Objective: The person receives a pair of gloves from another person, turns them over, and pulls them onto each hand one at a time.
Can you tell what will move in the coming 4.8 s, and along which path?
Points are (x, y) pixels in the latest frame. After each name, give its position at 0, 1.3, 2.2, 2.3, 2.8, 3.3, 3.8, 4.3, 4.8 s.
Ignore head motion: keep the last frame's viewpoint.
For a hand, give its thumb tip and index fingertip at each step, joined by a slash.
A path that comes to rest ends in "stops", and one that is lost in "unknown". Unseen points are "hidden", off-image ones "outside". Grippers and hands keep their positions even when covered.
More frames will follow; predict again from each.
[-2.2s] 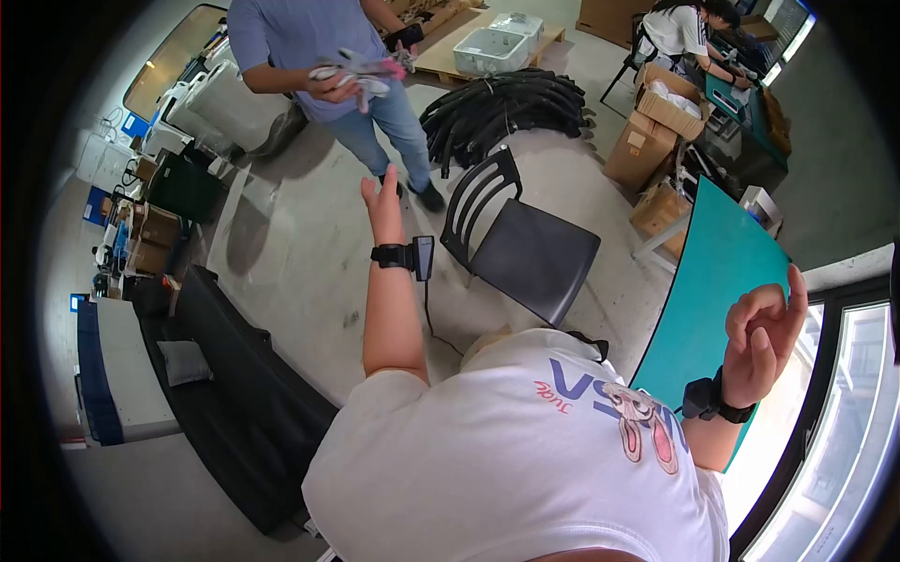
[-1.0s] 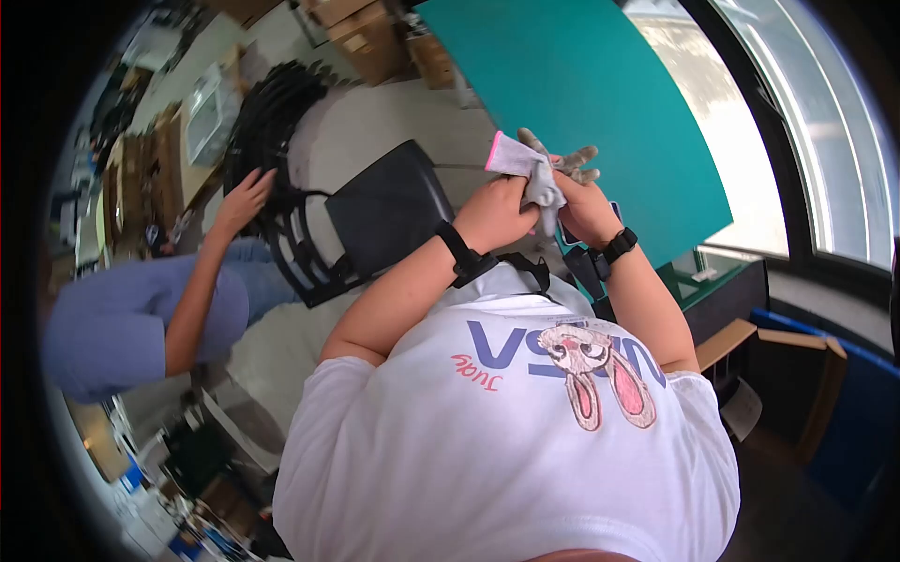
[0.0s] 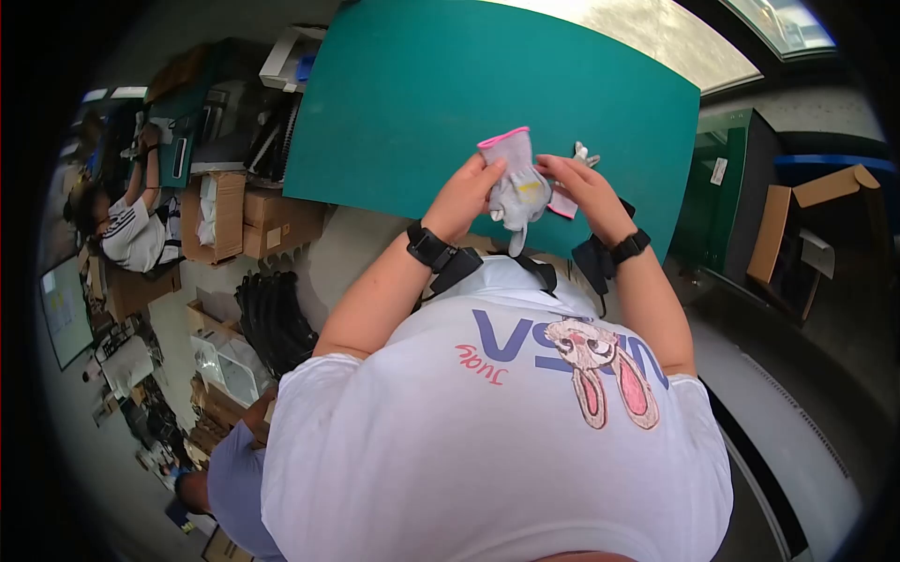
grey work glove with pink cuff: (516, 180) (643, 220) (613, 246) (612, 247) (632, 268) (622, 251) (616, 264) (630, 277) (635, 273)
left hand: (501, 158)/(510, 155) (639, 245)/(620, 194) (614, 262)/(613, 249) (608, 257)/(614, 247) (617, 272)/(614, 247) (597, 241)/(615, 233) (584, 227)/(616, 232) (613, 237)/(631, 243) (632, 272)/(632, 258)
right hand: (552, 163)/(546, 154) (667, 193)/(643, 189) (634, 274)/(633, 253) (637, 269)/(636, 252) (682, 247)/(647, 242) (646, 256)/(638, 231) (652, 253)/(628, 242) (665, 271)/(619, 261) (668, 246)/(637, 247)

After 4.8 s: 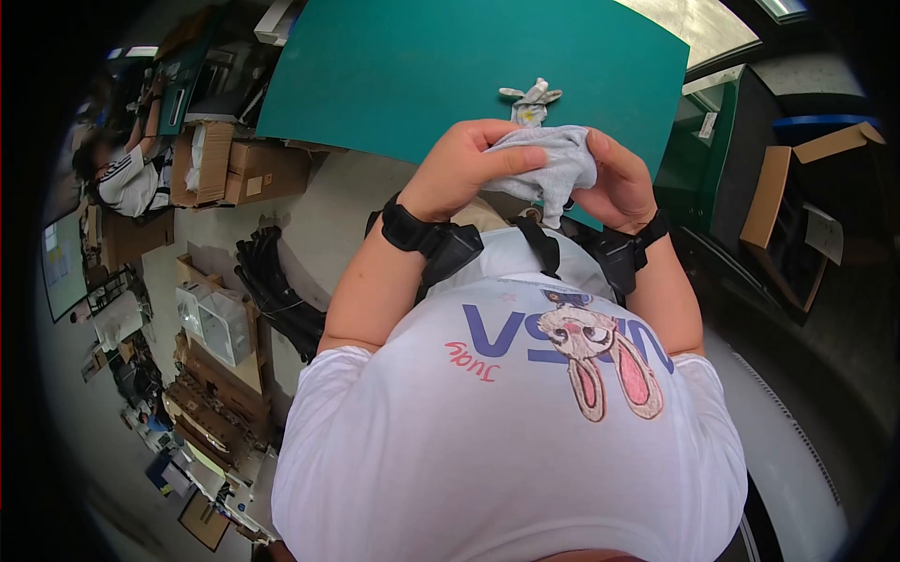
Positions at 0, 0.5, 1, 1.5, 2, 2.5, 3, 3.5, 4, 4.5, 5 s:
grey work glove with pink cuff: (550, 164) (504, 152) (384, 124) (371, 121) (372, 114) (366, 79) (348, 68) (378, 53) (400, 41) (395, 36) (392, 42)
left hand: (537, 155)/(548, 150) (473, 125)/(505, 124) (381, 86)/(379, 97) (377, 78)/(385, 92) (362, 96)/(387, 90) (359, 58)/(376, 59) (337, 31)/(370, 33) (352, 27)/(390, 19) (379, 13)/(404, 10) (382, 12)/(404, 14) (377, 9)/(389, 5)
right hand: (596, 132)/(553, 134) (519, 140)/(500, 133) (407, 120)/(394, 113) (398, 112)/(386, 110) (404, 103)/(390, 95) (416, 62)/(399, 53) (375, 38)/(372, 41) (405, 40)/(404, 35) (445, 14)/(429, 9) (415, 16)/(421, 5) (399, 37)/(405, 37)

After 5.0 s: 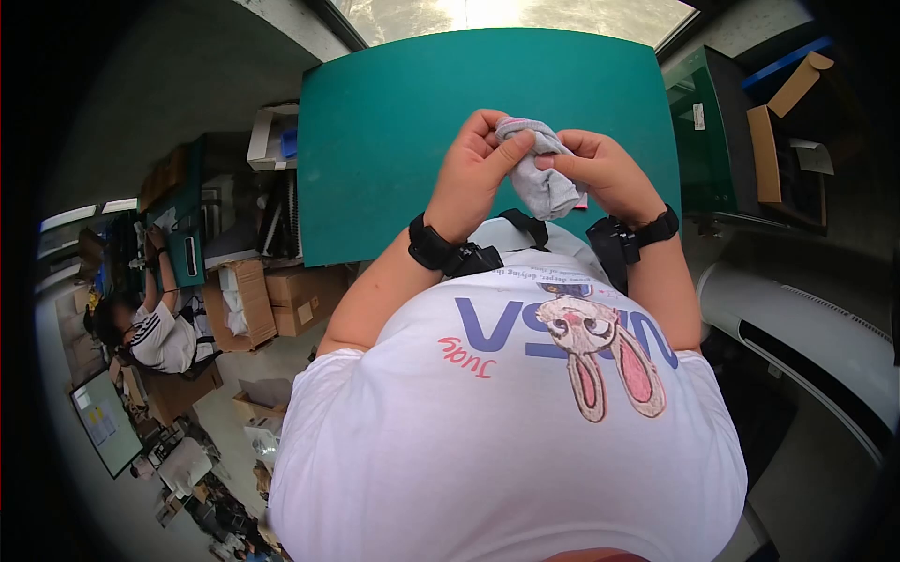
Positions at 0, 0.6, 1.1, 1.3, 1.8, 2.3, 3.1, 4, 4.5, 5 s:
grey work glove with pink cuff: (540, 169) (542, 165) (546, 163) (535, 168) (544, 162) (553, 166) (559, 153) (563, 127) (554, 106) (561, 109)
left hand: (523, 137)/(522, 129) (524, 135)/(524, 129) (535, 139)/(539, 130) (531, 146)/(538, 136) (527, 140)/(537, 132) (544, 132)/(553, 131) (489, 120)/(518, 120) (540, 153)/(534, 133) (478, 120)/(482, 116) (480, 121)/(484, 116)
right hand: (546, 163)/(535, 157) (579, 133)/(552, 125) (579, 130)/(547, 123) (576, 138)/(551, 128) (591, 139)/(550, 124) (594, 149)/(544, 130) (580, 127)/(562, 124) (608, 109)/(587, 104) (631, 113)/(619, 106) (638, 116)/(638, 118)

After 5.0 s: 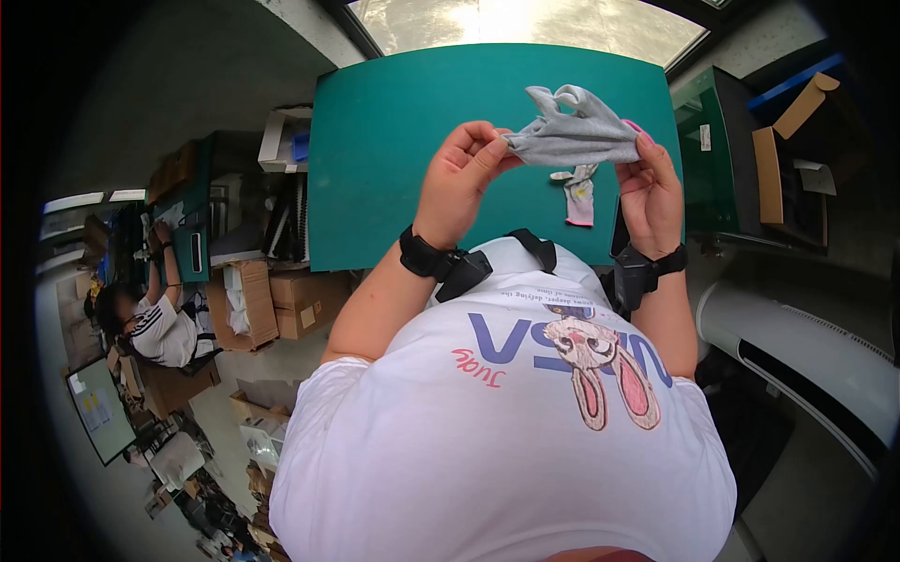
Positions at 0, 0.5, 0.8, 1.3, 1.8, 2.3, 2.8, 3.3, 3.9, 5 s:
grey work glove with pink cuff: (574, 132) (572, 137) (545, 139) (548, 162) (550, 180) (560, 188) (550, 216) (596, 245) (597, 261) (568, 205)
left hand: (496, 141)/(500, 136) (503, 154)/(500, 142) (546, 170)/(544, 148) (517, 153)/(541, 156) (499, 140)/(529, 144) (525, 152)/(538, 159) (526, 230)/(514, 195) (545, 267)/(539, 265) (551, 260)/(540, 280) (545, 148)/(568, 172)
right hand: (647, 141)/(647, 142) (639, 146)/(638, 149) (563, 189)/(560, 163) (573, 180)/(573, 169) (612, 173)/(581, 159) (631, 164)/(569, 159) (581, 237)/(583, 204) (600, 243)/(661, 263) (613, 244)/(679, 241) (649, 168)/(588, 167)

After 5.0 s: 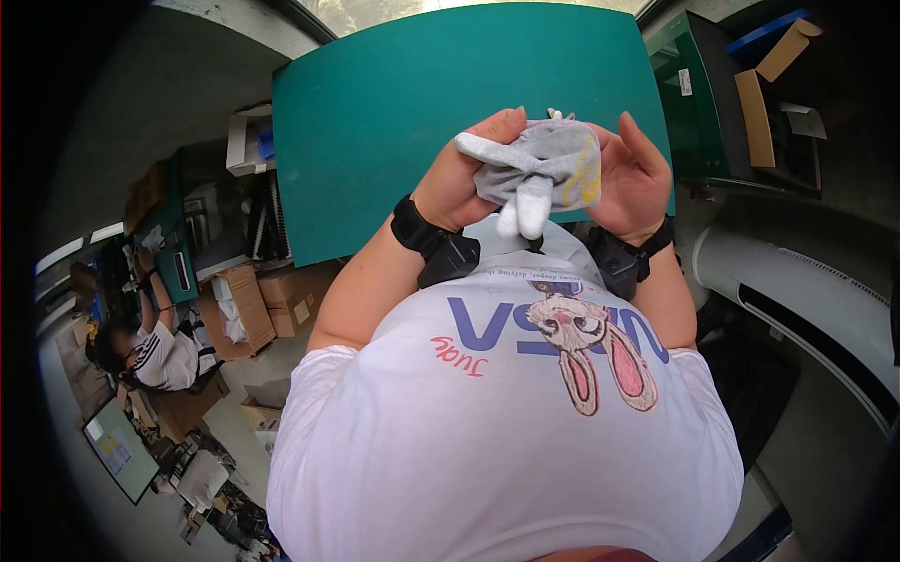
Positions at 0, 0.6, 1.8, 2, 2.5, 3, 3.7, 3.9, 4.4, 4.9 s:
left hand: (508, 109)/(537, 131) (515, 129)/(546, 136) (515, 127)/(549, 129) (513, 120)/(548, 127) (532, 163)/(545, 140) (516, 144)/(535, 126) (505, 152)/(535, 132) (530, 171)/(544, 144) (511, 145)/(528, 140) (509, 141)/(535, 144)
right hand: (628, 118)/(558, 123) (659, 123)/(553, 125) (570, 164)/(541, 148) (580, 156)/(544, 139) (592, 154)/(549, 136) (571, 156)/(539, 144) (557, 185)/(539, 152) (566, 176)/(549, 142) (562, 172)/(549, 144) (551, 171)/(546, 153)

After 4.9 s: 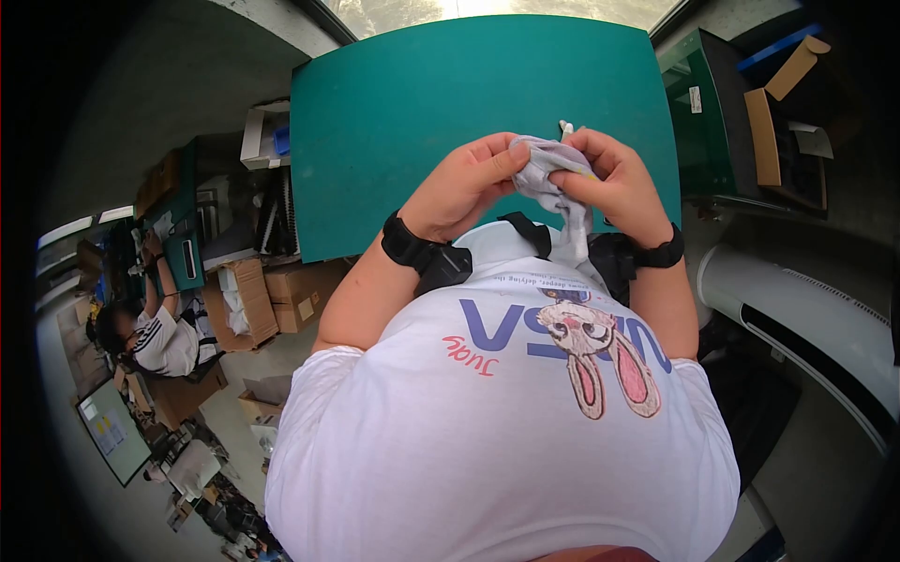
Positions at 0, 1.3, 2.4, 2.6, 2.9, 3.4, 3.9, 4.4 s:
grey work glove with pink cuff: (551, 173) (550, 161) (568, 170) (573, 177) (565, 171) (564, 162) (550, 112) (523, 73)
left hand: (520, 146)/(545, 151) (512, 126)/(538, 133) (528, 123)/(555, 132) (551, 148)/(565, 145) (561, 191)/(563, 180) (545, 145)/(568, 145) (485, 87)/(485, 80) (535, 114)/(527, 95)
right hand: (560, 176)/(555, 159) (554, 154)/(550, 148) (596, 151)/(572, 149) (602, 158)/(570, 147) (588, 172)/(572, 150) (585, 158)/(567, 131) (595, 101)/(554, 97) (597, 99)/(528, 86)

